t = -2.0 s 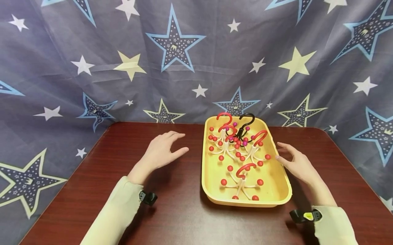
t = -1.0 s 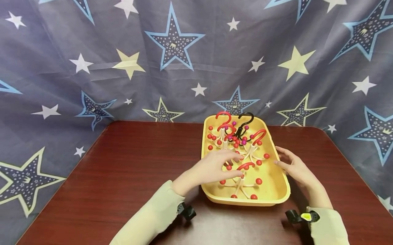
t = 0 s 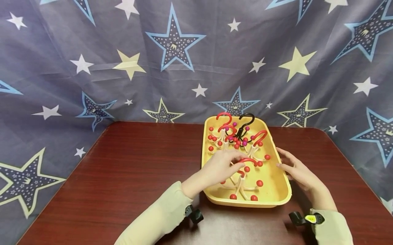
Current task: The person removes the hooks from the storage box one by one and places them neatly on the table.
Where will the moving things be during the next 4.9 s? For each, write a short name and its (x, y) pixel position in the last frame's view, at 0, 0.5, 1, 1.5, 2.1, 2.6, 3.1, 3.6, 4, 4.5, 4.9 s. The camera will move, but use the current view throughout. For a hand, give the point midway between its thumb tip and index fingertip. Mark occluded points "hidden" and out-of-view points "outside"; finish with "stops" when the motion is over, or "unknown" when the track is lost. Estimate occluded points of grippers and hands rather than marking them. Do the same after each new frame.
white multi-prong hanger with red hook and red balls: (241, 180) (232, 160) (206, 140) (190, 130) (185, 127) (187, 131) stops
left hand: (243, 160) (226, 138) (200, 118) (183, 110) (179, 110) (180, 114) (184, 113) (207, 116) (223, 126) (224, 127) (223, 121)

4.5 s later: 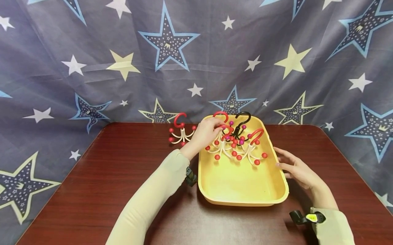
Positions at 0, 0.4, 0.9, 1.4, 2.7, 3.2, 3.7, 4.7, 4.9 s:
white multi-prong hanger with red hook and red balls: (222, 144) (222, 141) (218, 136) (193, 133) (157, 133) stops
left hand: (220, 127) (219, 121) (214, 115) (189, 111) (149, 114) (150, 115) (170, 108) (247, 130) (250, 133)

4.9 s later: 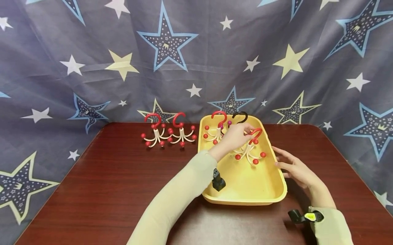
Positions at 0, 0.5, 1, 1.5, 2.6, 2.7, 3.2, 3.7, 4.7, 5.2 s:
white multi-prong hanger with red hook and red balls: (249, 147) (248, 148) (243, 140) (218, 137) (178, 147) stops
left hand: (249, 132) (248, 130) (239, 120) (210, 117) (166, 130) (167, 131) (168, 134) (188, 122) (239, 111) (237, 114)

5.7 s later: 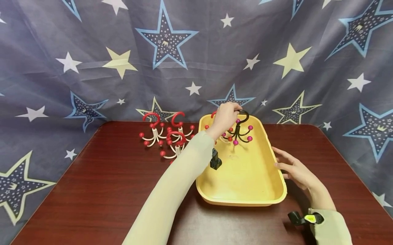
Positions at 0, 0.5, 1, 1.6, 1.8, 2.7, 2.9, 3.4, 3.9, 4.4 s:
black multi-prong hanger with purple balls: (238, 129) (239, 126) (229, 124) (186, 123) (171, 123) (144, 139) (145, 142) (148, 149) stops
left hand: (236, 110) (235, 106) (221, 100) (175, 95) (159, 94) (132, 119) (132, 122) (135, 129) (156, 119) (196, 115)

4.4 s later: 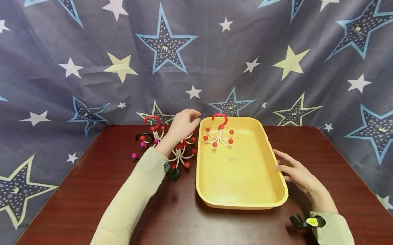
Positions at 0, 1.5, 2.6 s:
white multi-prong hanger with red hook and red balls: (220, 133) (224, 136) (198, 152)
left hand: (196, 117) (218, 117) (193, 127)

